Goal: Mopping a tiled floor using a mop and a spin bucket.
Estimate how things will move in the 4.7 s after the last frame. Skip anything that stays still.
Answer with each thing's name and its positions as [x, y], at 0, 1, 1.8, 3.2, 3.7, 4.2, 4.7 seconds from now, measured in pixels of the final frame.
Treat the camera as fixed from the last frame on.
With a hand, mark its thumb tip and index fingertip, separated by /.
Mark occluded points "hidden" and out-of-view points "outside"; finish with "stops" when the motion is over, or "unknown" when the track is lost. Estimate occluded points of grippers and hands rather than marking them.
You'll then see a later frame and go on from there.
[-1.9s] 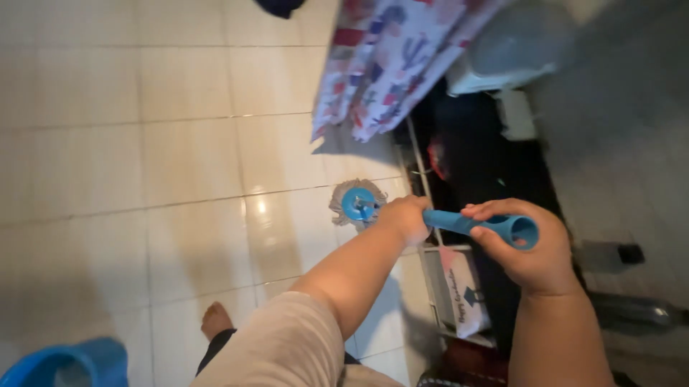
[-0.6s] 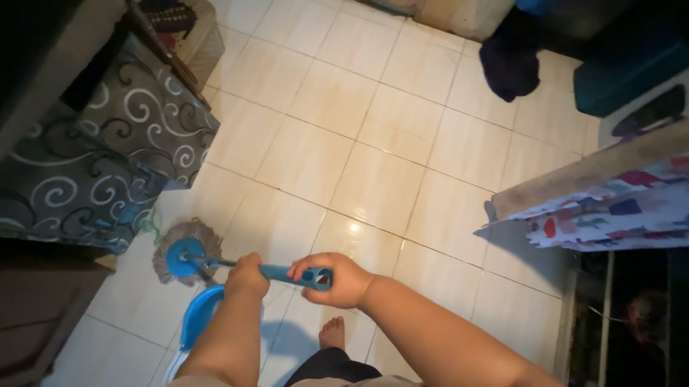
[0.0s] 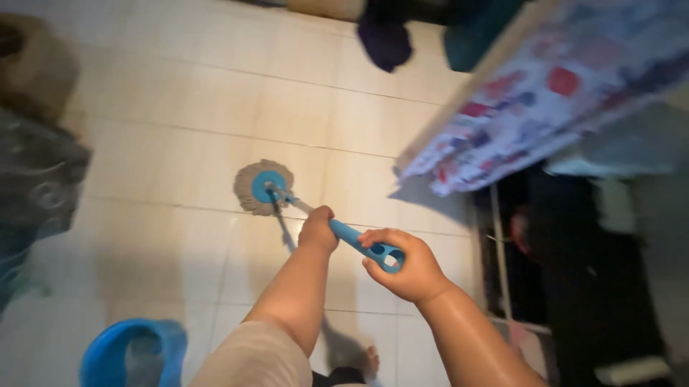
blue-handled spin mop: [304, 206] [587, 289] [610, 222] [578, 256] [535, 248] [499, 153] [475, 112]
cactus-print curtain: [538, 97] [538, 97] [538, 97] [448, 66] [471, 86] [488, 41] [481, 15]
left hand: [331, 228]/[331, 218] [459, 257]/[465, 239] [539, 187]/[553, 176] [442, 69]/[445, 46] [475, 89]/[489, 62] [468, 101]/[464, 88] [468, 93]/[463, 93]
right hand: [367, 263]/[365, 247] outside outside outside [591, 323]/[596, 302] [507, 197]/[502, 199] [476, 144]/[474, 148]

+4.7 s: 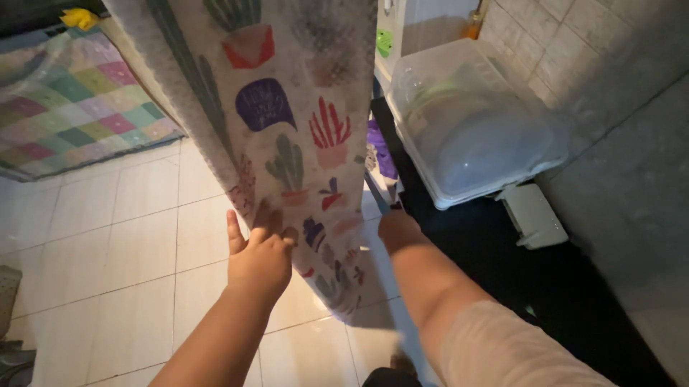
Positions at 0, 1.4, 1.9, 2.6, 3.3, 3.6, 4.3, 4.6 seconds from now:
blue-handled spin mop: [375, 190] outside outside outside outside outside outside outside
cactus-print curtain: [285, 140] [363, 243] stops
left hand: [285, 245]/[287, 239] outside outside outside outside outside outside outside
right hand: [388, 225]/[391, 226] outside outside outside outside outside outside outside

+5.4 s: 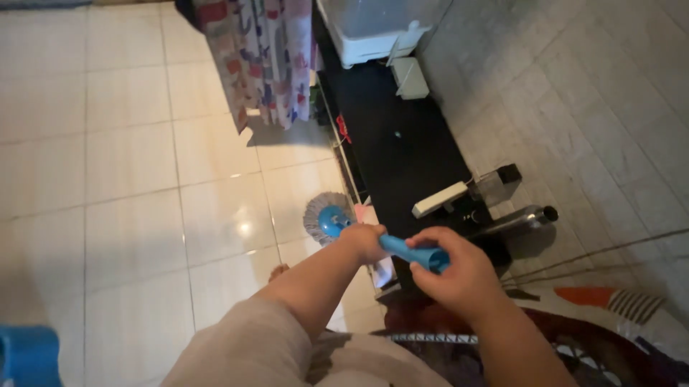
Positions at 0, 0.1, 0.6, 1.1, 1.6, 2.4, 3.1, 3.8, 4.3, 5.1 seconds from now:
blue-handled spin mop: [350, 227] [348, 235] [260, 238] [18, 294] [103, 280] [359, 233] [345, 187] [346, 323] [345, 340] [367, 186]
left hand: [390, 255]/[382, 240] [390, 259]/[382, 242] [311, 252]/[314, 244] [104, 292]/[103, 285] [183, 275]/[171, 276] [382, 278]/[382, 240] [296, 311]/[291, 276] [366, 363]/[368, 318] [377, 371]/[380, 352] [399, 220]/[393, 205]
right hand: [414, 266]/[415, 240] [410, 269]/[413, 243] [327, 277]/[323, 262] [60, 323]/[44, 315] [169, 312]/[158, 304] [409, 297]/[413, 287] [367, 217]/[371, 211] [375, 365]/[376, 352] outside/[373, 386] [399, 218]/[400, 209]

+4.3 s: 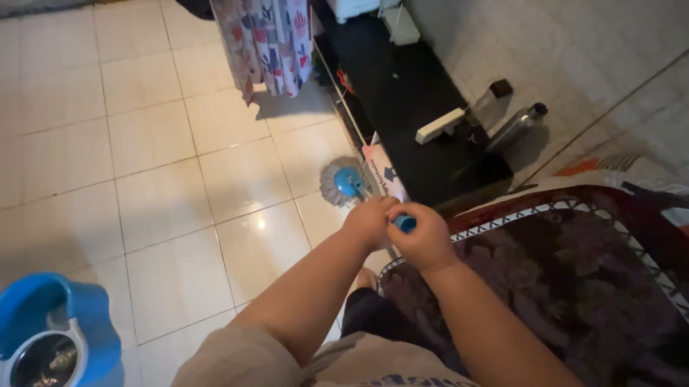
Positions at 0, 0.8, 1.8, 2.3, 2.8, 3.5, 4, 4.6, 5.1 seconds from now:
blue-handled spin mop: [365, 193] [370, 84] [350, 197] [359, 154] [360, 87] [375, 133] [327, 224] [271, 247] [233, 233]
left hand: [395, 227]/[396, 212] [401, 116]/[395, 106] [383, 231]/[382, 215] [388, 197]/[383, 183] [382, 132]/[377, 122] [402, 188]/[397, 171] [363, 248]/[363, 230] [285, 245]/[284, 223] [291, 244]/[286, 224]
right hand: [392, 223]/[393, 214] [401, 102]/[401, 94] [379, 230]/[381, 219] [381, 187]/[381, 177] [381, 121]/[381, 112] [406, 179]/[408, 168] [360, 251]/[360, 239] [279, 259]/[271, 244] [306, 280]/[303, 274]

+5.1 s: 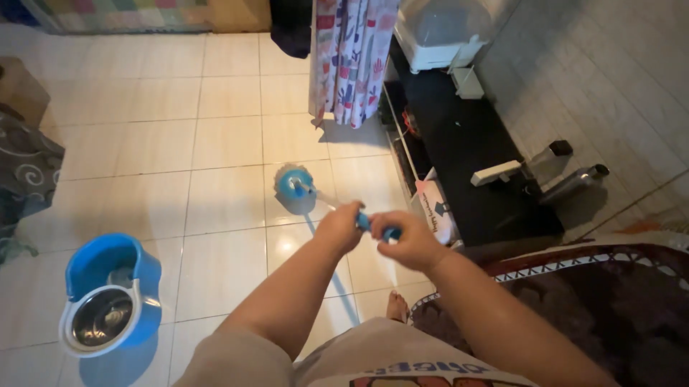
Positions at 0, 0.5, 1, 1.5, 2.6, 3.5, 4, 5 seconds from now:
blue-handled spin mop: [326, 201] [341, 222] [336, 218] [371, 225] [411, 145] [428, 214] [422, 209] [435, 112]
left hand: [363, 224]/[362, 208] [372, 247]/[365, 226] [355, 254]/[352, 234] [383, 280]/[385, 260] [439, 183]/[424, 169] [456, 275]/[440, 253] [448, 237]/[446, 220] [465, 136]/[457, 134]
right hand: [381, 244]/[380, 238] [380, 241]/[380, 232] [361, 245]/[359, 237] [388, 258]/[387, 261] [422, 175]/[420, 179] [443, 250]/[439, 257] [445, 222]/[439, 213] [462, 135]/[450, 140]

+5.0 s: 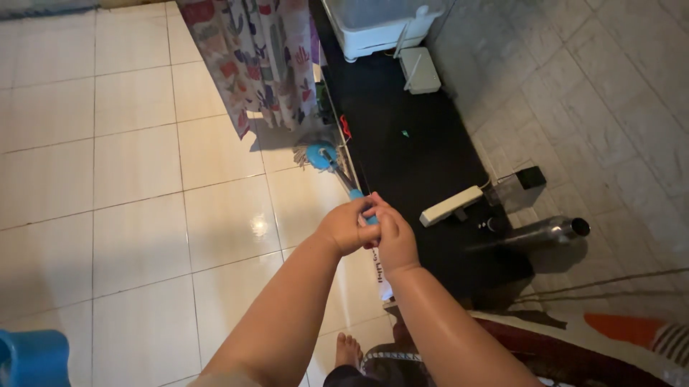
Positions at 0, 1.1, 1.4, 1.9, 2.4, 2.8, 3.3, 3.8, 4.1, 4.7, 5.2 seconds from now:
blue-handled spin mop: [344, 182] [328, 365] [339, 315] [357, 211] [359, 220] [326, 323] outside outside outside [324, 342] outside
left hand: [382, 229]/[378, 209] [369, 385]/[373, 345] [375, 341]/[372, 318] [386, 249]/[382, 240] [395, 263]/[392, 248] [381, 351]/[379, 332] outside outside [307, 381]/[298, 366] [374, 383]/[380, 350] outside
right hand: [384, 213]/[368, 219] outside outside/[364, 375] [384, 276]/[387, 257] [406, 282]/[408, 265] outside outside outside outside outside outside

